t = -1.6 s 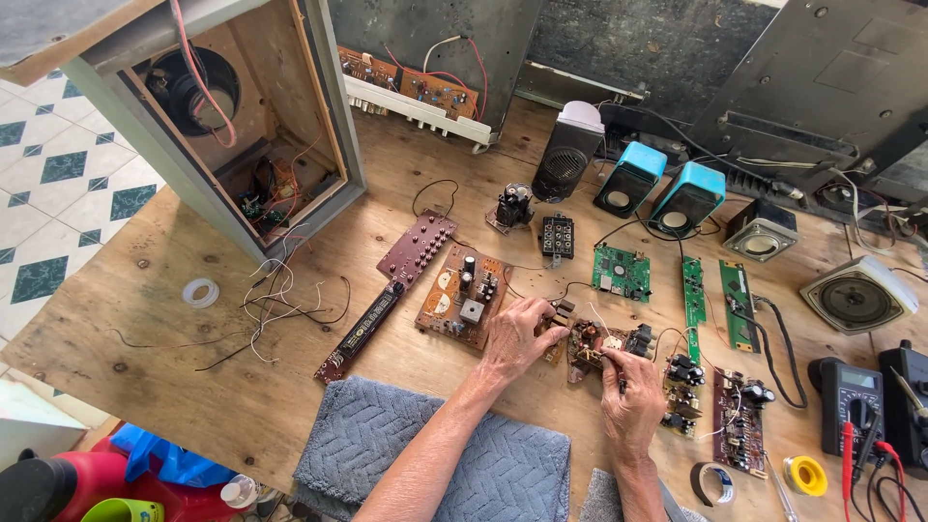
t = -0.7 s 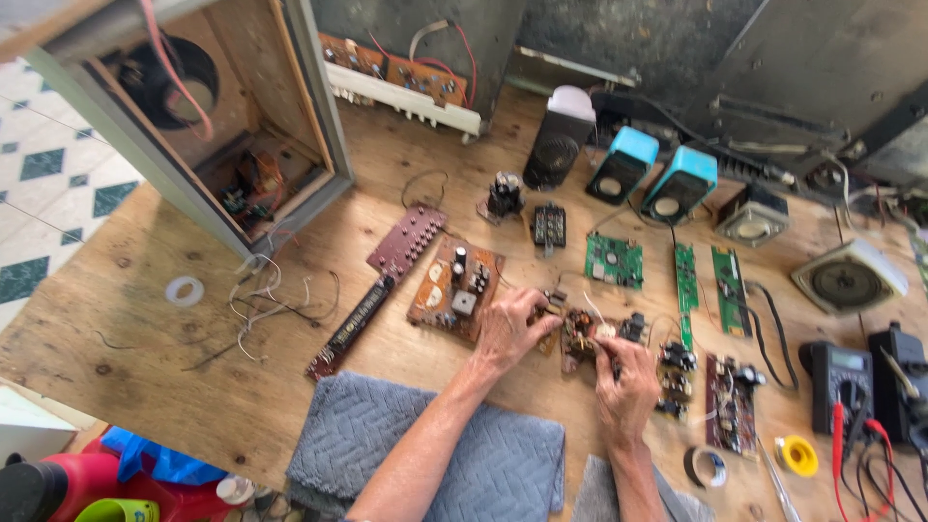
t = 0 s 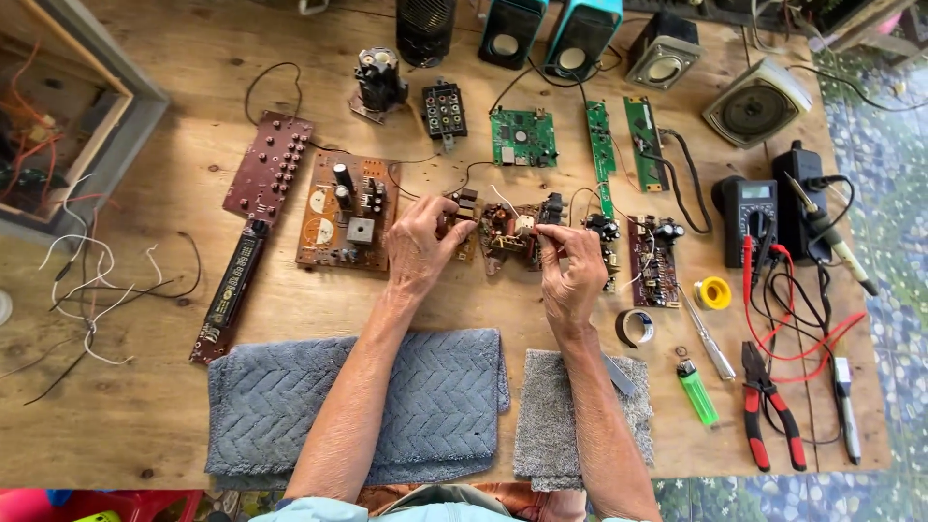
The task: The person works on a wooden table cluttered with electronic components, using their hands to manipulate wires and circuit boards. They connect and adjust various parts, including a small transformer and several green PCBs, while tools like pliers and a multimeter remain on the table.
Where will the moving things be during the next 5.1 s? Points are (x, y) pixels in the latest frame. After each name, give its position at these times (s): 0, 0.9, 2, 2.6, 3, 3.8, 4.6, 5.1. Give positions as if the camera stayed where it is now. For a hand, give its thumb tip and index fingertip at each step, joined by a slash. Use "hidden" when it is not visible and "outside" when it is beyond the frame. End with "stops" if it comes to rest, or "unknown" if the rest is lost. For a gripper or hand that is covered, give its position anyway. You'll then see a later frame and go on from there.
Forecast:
left hand: (472, 226)/(454, 212) (472, 221)/(456, 210) (470, 227)/(464, 218) (482, 240)/(477, 231) (484, 243)/(479, 233) (485, 245)/(479, 236) stops
right hand: (542, 231)/(540, 228) (528, 236)/(528, 233) (516, 244)/(516, 238) (511, 241)/(508, 238) (509, 240)/(508, 239) stops

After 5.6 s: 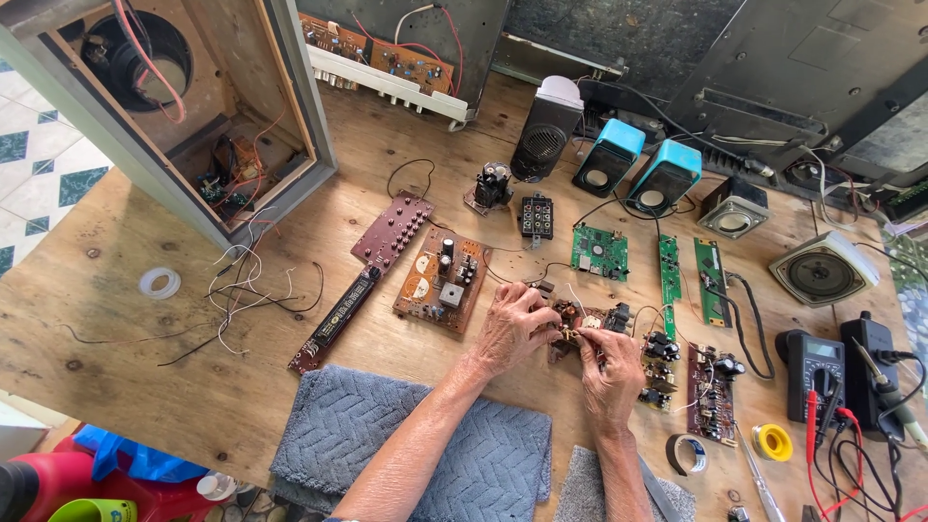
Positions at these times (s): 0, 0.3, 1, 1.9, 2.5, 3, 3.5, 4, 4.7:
left hand: (564, 334)/(556, 319) (566, 336)/(556, 318) (565, 335)/(556, 319) (565, 336)/(557, 319) (556, 315)/(555, 306) (517, 285)/(526, 273) (525, 289)/(532, 279) (550, 315)/(549, 289) (545, 323)/(550, 292)
right hand: (578, 337)/(582, 328) (577, 338)/(581, 329) (581, 338)/(584, 332) (578, 337)/(586, 336) (583, 335)/(590, 335) (598, 333)/(600, 328) (616, 332)/(616, 328) (584, 340)/(590, 334) (584, 339)/(584, 332)

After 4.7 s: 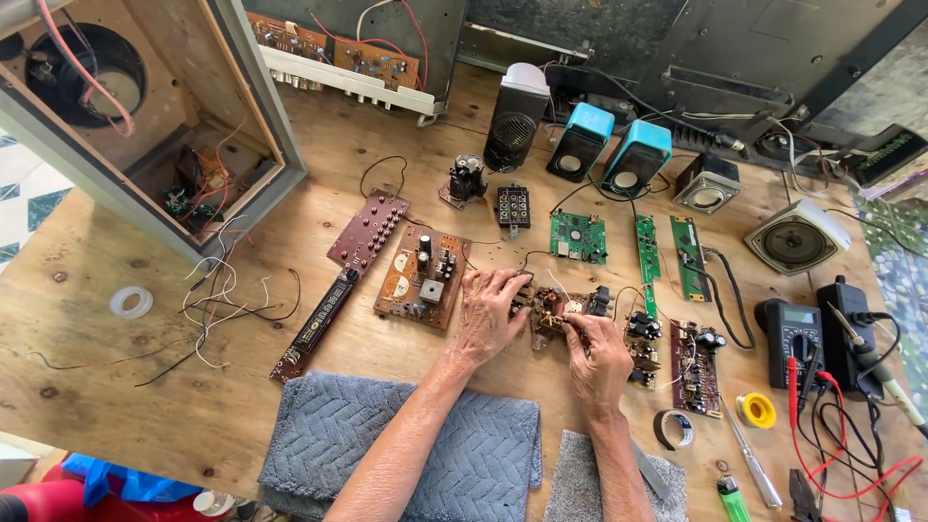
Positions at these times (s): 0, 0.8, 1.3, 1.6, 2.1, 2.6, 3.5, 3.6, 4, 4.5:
left hand: (527, 311)/(529, 280) (529, 311)/(525, 275) (508, 283)/(504, 255) (489, 284)/(497, 256) (492, 284)/(503, 254) (497, 290)/(508, 270) (501, 293)/(510, 279) stops

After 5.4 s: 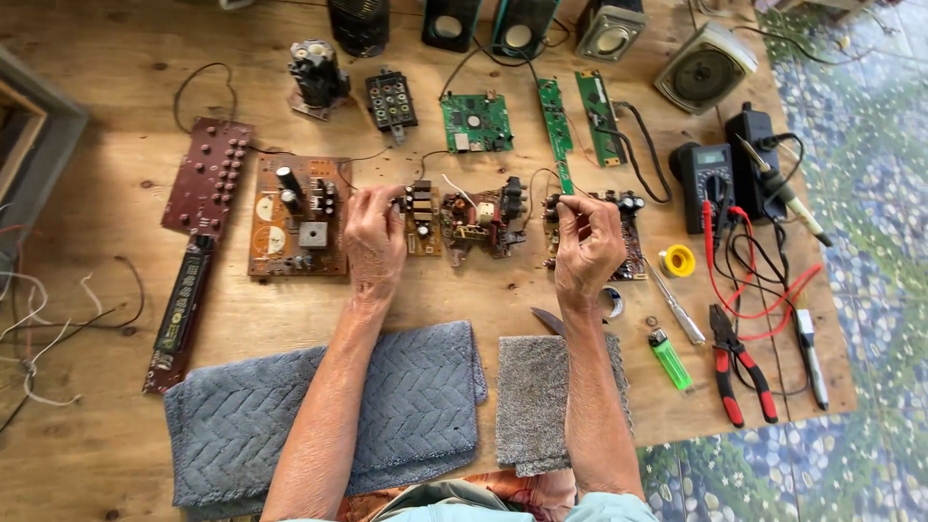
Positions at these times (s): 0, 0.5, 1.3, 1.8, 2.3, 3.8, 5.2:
right hand: (562, 198)/(564, 200) (522, 213)/(526, 202) (511, 214)/(505, 206) (518, 215)/(508, 210) (517, 216)/(508, 208) (647, 225)/(652, 227) (615, 222)/(623, 221)

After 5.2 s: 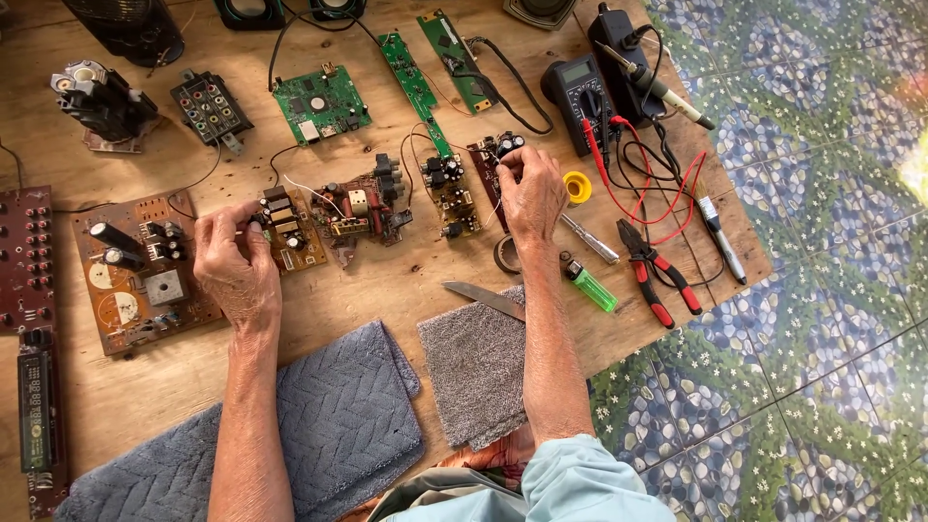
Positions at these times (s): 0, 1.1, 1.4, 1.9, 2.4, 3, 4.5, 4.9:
right hand: (498, 169)/(505, 165) (494, 159)/(498, 159) (484, 166)/(484, 158) (493, 173)/(484, 169) (500, 175)/(478, 173) (500, 175)/(481, 168) (486, 158)/(481, 150) (484, 158)/(478, 150)

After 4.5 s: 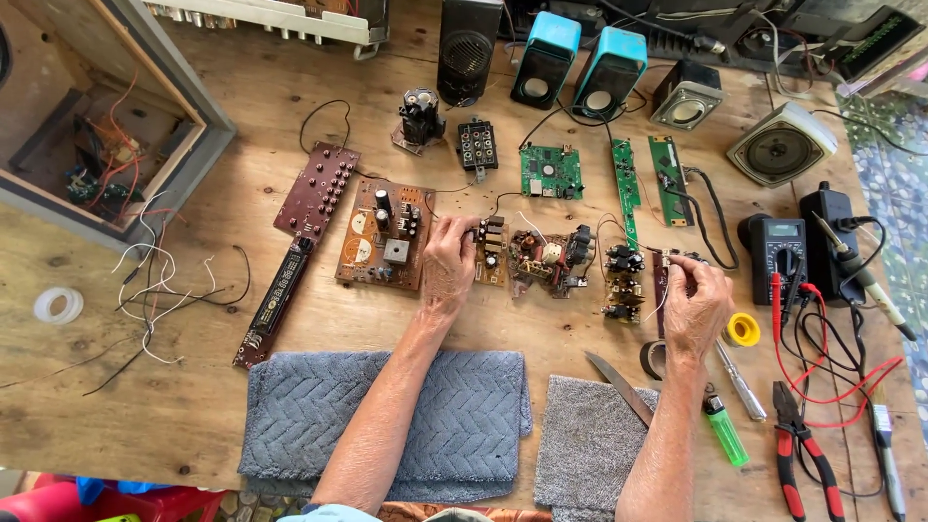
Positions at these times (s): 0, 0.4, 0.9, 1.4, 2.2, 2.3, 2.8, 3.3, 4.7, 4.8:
left hand: (464, 238)/(478, 225) (467, 237)/(481, 225) (470, 238)/(480, 225) (477, 229)/(471, 240) (486, 235)/(475, 242) (484, 233)/(476, 239) (484, 230)/(476, 236) (485, 229)/(476, 235) (474, 222)/(475, 228) (474, 222)/(476, 227)
right hand: (674, 267)/(673, 259) (672, 267)/(671, 258) (660, 266)/(668, 260) (668, 256)/(678, 268) (484, 145)/(481, 127) (446, 135)/(445, 102) (406, 128)/(409, 91) (410, 137)/(400, 107) (486, 182)/(482, 113) (486, 182)/(483, 113)

